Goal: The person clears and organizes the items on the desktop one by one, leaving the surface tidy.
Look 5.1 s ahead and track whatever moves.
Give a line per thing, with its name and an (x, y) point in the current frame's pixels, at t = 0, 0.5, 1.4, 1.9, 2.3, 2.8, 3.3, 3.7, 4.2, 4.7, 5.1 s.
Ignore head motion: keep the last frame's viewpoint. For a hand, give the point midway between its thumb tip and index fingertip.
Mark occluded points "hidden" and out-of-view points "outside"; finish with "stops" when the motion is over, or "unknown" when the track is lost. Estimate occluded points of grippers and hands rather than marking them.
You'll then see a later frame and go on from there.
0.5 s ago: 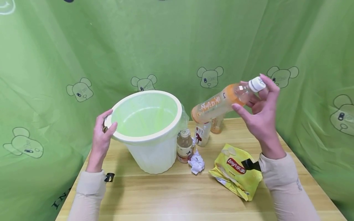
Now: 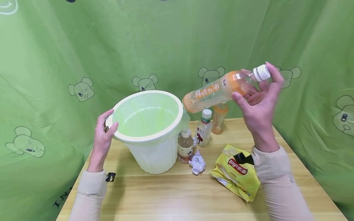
orange-label plastic bottle with white cap: (220, 91) (199, 88) (166, 106) (162, 113) (163, 117) (149, 129) stops
right hand: (256, 79) (234, 76) (191, 91) (180, 99) (178, 102) (177, 103) (179, 103) (191, 103) (205, 113) (204, 127) (198, 136)

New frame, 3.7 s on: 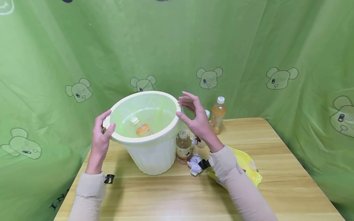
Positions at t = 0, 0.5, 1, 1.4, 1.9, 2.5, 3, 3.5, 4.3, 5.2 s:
brownish tea bottle with cream label: (184, 148) (184, 148) (184, 148) (184, 148) (183, 148) (185, 148) (189, 143) (196, 133) (201, 116) (194, 89)
right hand: (189, 103) (203, 113) (202, 128) (196, 137) (193, 142) (195, 141) (200, 136) (207, 127) (213, 110) (206, 85)

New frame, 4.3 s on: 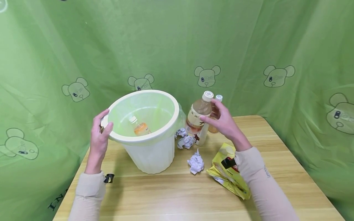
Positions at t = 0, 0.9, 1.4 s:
brownish tea bottle with cream label: (199, 114) (193, 88) (181, 78)
right hand: (211, 109) (204, 83) (195, 74)

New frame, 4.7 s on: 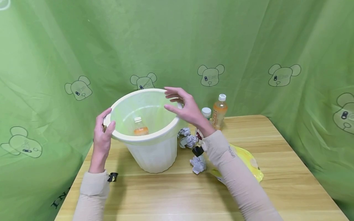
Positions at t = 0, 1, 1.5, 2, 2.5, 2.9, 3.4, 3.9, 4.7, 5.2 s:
clear bottle with red horse label and green neck band: (206, 115) (206, 115) (206, 115) (202, 129) (203, 129) (203, 128) (204, 127) (206, 125) (207, 114) (209, 107)
right hand: (174, 98) (216, 100) (217, 111) (216, 118) (214, 124) (213, 124) (214, 122) (215, 118) (216, 109) (216, 102)

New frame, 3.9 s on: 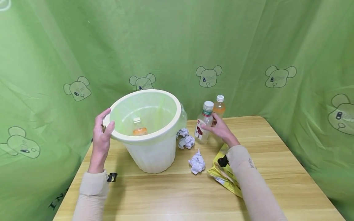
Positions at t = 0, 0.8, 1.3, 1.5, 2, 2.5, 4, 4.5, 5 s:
clear bottle with red horse label and green neck band: (204, 123) (205, 111) (207, 104) (206, 97) (207, 80) (202, 72) (170, 91) (167, 96) (162, 112)
right hand: (214, 119) (214, 110) (214, 102) (214, 97) (215, 80) (208, 71) (178, 92) (174, 97) (170, 103)

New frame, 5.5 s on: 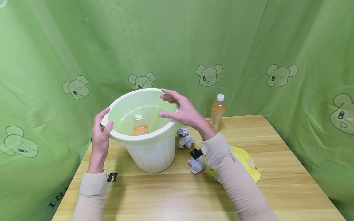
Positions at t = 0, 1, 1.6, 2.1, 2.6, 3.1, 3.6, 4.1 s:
right hand: (170, 102) (212, 83) (235, 88) (235, 101) (228, 106) (224, 107) stops

